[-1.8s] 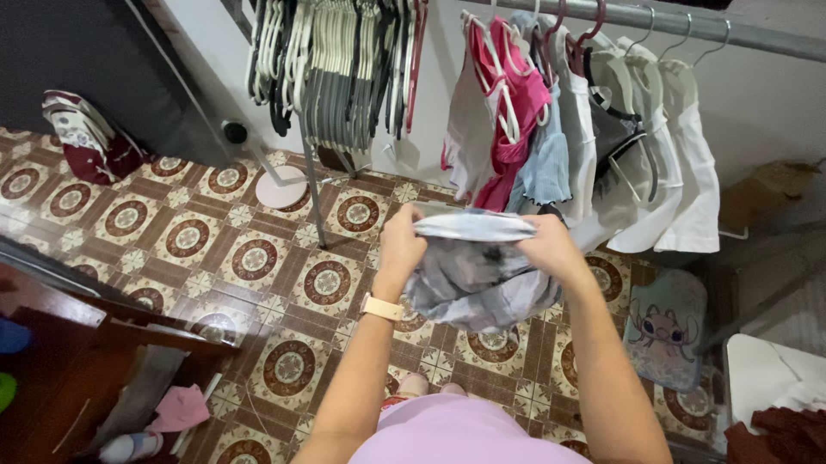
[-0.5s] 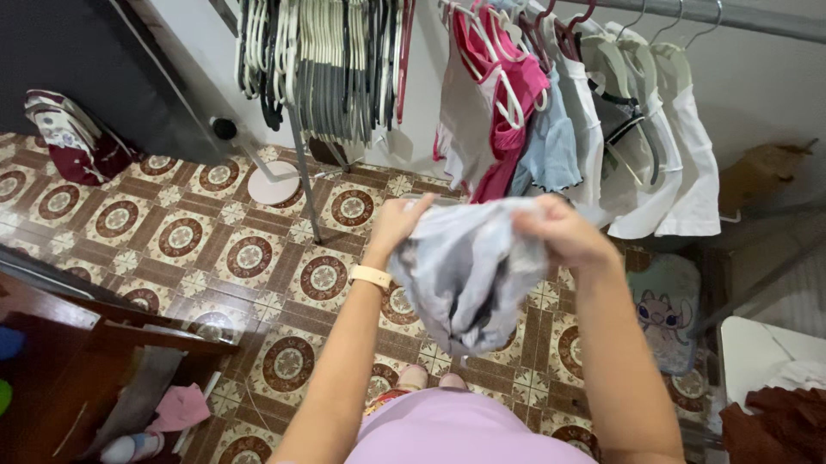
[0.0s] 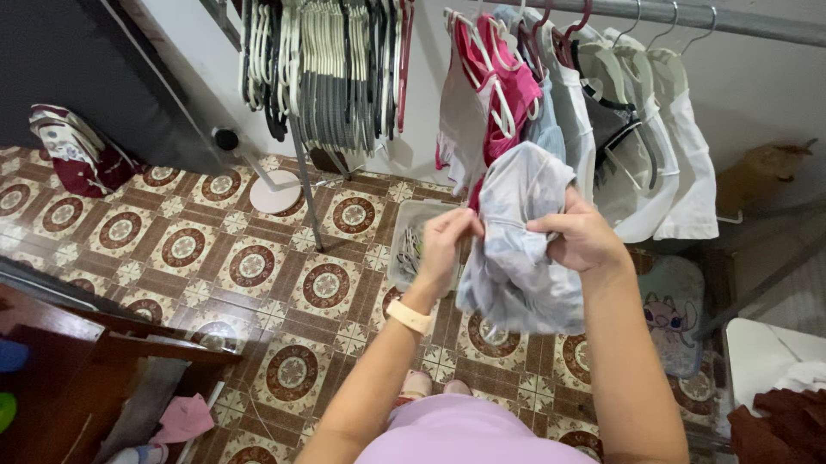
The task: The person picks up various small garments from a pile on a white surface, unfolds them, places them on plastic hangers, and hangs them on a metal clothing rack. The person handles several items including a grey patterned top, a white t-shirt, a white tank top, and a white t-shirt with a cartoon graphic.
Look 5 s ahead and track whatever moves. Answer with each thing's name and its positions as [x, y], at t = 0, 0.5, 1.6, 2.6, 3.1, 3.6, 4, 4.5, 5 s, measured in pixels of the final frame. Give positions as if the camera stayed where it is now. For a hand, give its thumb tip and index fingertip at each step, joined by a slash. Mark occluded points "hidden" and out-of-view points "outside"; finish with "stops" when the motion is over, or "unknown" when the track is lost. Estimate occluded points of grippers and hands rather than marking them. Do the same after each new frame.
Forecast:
grey patterned top: [523, 242] [543, 224] [485, 275] [476, 268] [463, 283] [484, 259] [469, 246] [474, 285] [481, 269]
left hand: [465, 211]/[478, 222] [486, 254]/[492, 256] [404, 203]/[404, 221] [421, 212]/[429, 211] [433, 203]/[462, 196] [429, 206]/[443, 203] [415, 198]/[437, 188] [452, 209]/[479, 205] [411, 236]/[418, 229]
right hand: [535, 224]/[524, 169] [572, 195]/[559, 165] [628, 177]/[619, 175] [518, 216]/[517, 222] [540, 197]/[529, 212] [541, 190]/[526, 201] [566, 207]/[554, 184] [486, 203]/[492, 189] [542, 186]/[529, 190]

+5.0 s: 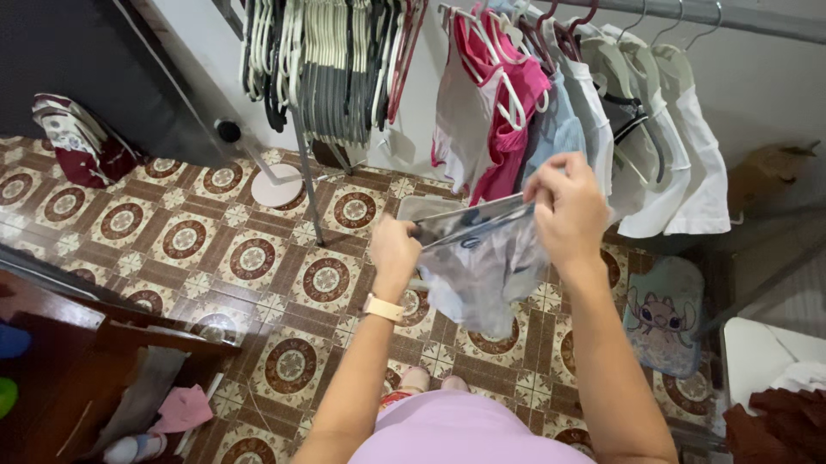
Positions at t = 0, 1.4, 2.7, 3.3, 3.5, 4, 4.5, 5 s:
grey patterned top: [480, 268] [385, 300] [435, 288] [506, 303] [505, 312] [499, 298] [482, 272] [494, 291]
maroon plastic hanger: [407, 58] [413, 36] [588, 213] [611, 261] [583, 260] [578, 240] [562, 221] [515, 202]
left hand: [411, 235]/[418, 228] [364, 238]/[367, 250] [447, 222]/[450, 227] [530, 254]/[528, 264] [550, 268]/[558, 268] [526, 232]/[519, 227] [506, 218]/[499, 211] [451, 200]/[452, 195]
right hand: [541, 186]/[528, 190] [413, 46]/[418, 61] [622, 221]/[618, 211] [642, 269]/[626, 256] [597, 278]/[586, 267] [587, 257]/[588, 250] [516, 238]/[521, 240] [599, 283]/[599, 283]

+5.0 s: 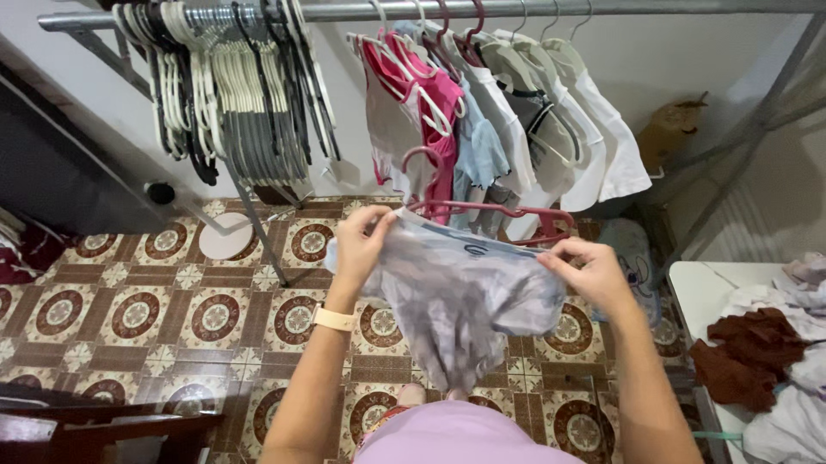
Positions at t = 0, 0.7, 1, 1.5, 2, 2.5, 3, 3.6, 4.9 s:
grey patterned top: [452, 290] [477, 273] [478, 280] [484, 264] [519, 268] [622, 285] [747, 261] [670, 121] [629, 133]
maroon plastic hanger: [445, 206] [456, 216] [476, 215] [487, 204] [519, 194] [668, 213] [802, 171] [686, 38] [594, 57]
left hand: [392, 215]/[392, 209] [415, 217]/[414, 212] [433, 215]/[428, 215] [412, 207]/[396, 208] [445, 188]/[430, 192] [489, 180]/[492, 161] [595, 191]/[614, 143] [608, 190]/[618, 139] [616, 256]/[625, 235]
right hand: [542, 259]/[543, 260] [553, 239]/[559, 236] [523, 234]/[527, 213] [545, 228]/[550, 219] [602, 248]/[599, 243] [737, 317]/[732, 304] outside [733, 105]/[738, 102] [727, 258]/[743, 253]

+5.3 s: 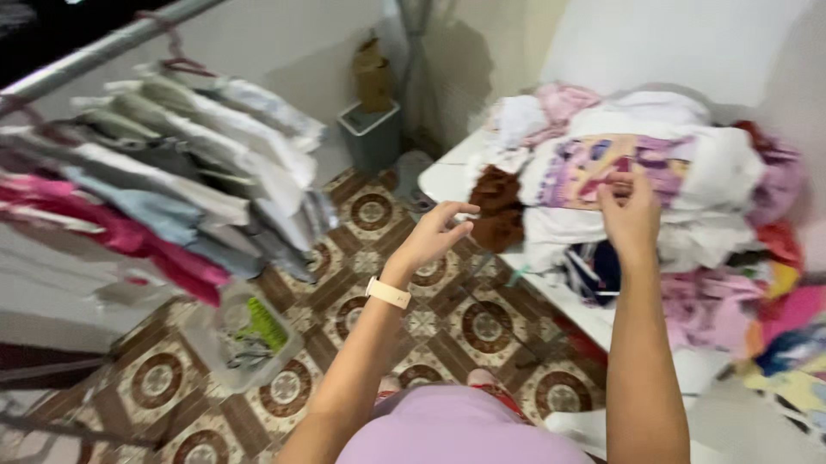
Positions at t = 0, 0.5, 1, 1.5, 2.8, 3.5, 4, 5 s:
white t-shirt with cartoon graphic: [617, 174] [612, 173] [623, 167] [678, 133] [279, 404] [210, 398] [230, 381] [229, 344]
left hand: [469, 227]/[474, 211] [579, 233]/[584, 199] [584, 234]/[579, 189] [562, 239]/[549, 201] [157, 366]/[189, 361] [128, 381]/[156, 361] [137, 375]/[166, 362] [149, 414]/[133, 414]
right hand: [601, 190]/[612, 183] [705, 179]/[711, 187] [751, 125]/[752, 141] outside [158, 395]/[148, 379] [99, 402]/[99, 391] [128, 363]/[137, 357] [197, 275]/[183, 237]

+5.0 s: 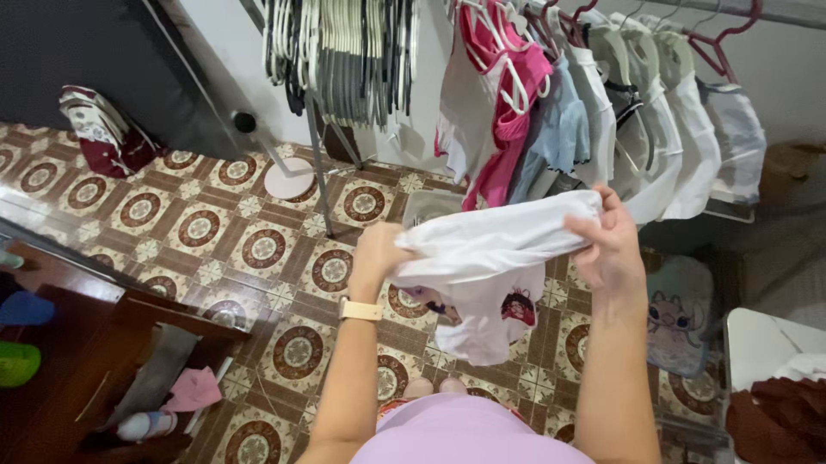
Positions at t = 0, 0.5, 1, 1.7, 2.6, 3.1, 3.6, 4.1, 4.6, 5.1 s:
white t-shirt with cartoon graphic: [488, 264] [481, 275] [472, 279] [471, 258] [472, 263] [482, 272] [473, 267] [461, 275] [437, 278] [468, 264]
left hand: [418, 247]/[408, 235] [441, 228]/[451, 224] [454, 254]/[452, 228] [444, 246]/[442, 234] [434, 228]/[436, 219] [454, 237]/[454, 227] [442, 238]/[451, 229] [444, 219]/[469, 221] [428, 244]/[447, 246] [384, 245]/[388, 247]
right hand: [572, 218]/[591, 185] [507, 289]/[520, 232] [507, 219]/[503, 210] [508, 220]/[497, 213] [494, 231]/[500, 218] [505, 230]/[498, 226] [501, 235]/[500, 227] [496, 230]/[508, 216] [456, 246]/[461, 254] [560, 162]/[537, 188]

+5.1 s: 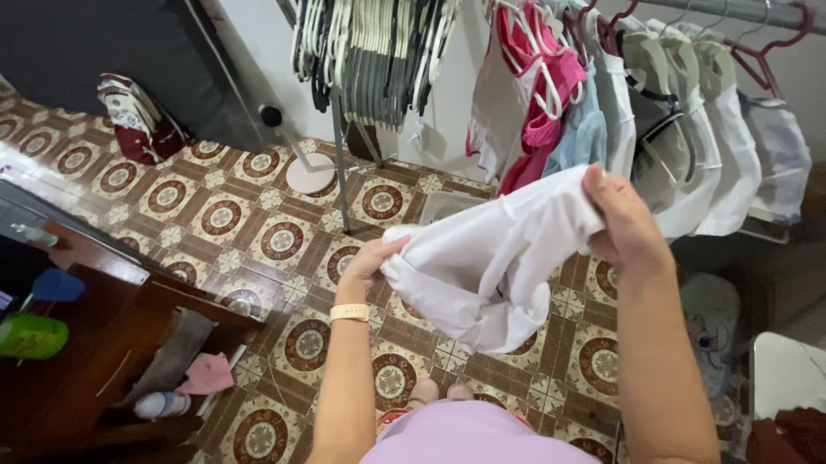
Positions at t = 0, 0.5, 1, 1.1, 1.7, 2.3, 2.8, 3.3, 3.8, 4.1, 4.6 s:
white t-shirt with cartoon graphic: [490, 264] [525, 259] [561, 236] [554, 248] [589, 244] [537, 259] [496, 276] [494, 226] [489, 229] [477, 226] [485, 243]
left hand: [406, 241]/[409, 242] [417, 219]/[421, 227] [548, 259]/[561, 257] [556, 274]/[570, 270] [497, 267]/[496, 270] [467, 220]/[462, 230] [478, 187]/[489, 204] [478, 179]/[486, 171] [474, 187]/[466, 155] [472, 192]/[458, 153] [426, 181]/[430, 156]
right hand: [593, 168]/[568, 192] [620, 194]/[609, 164] [598, 214]/[601, 167] [590, 215]/[589, 172] [736, 212]/[743, 167] [726, 211]/[755, 188] [623, 220]/[611, 220] [574, 271]/[565, 261] [541, 272]/[537, 239] [495, 212]/[507, 184] [550, 236]/[552, 238]

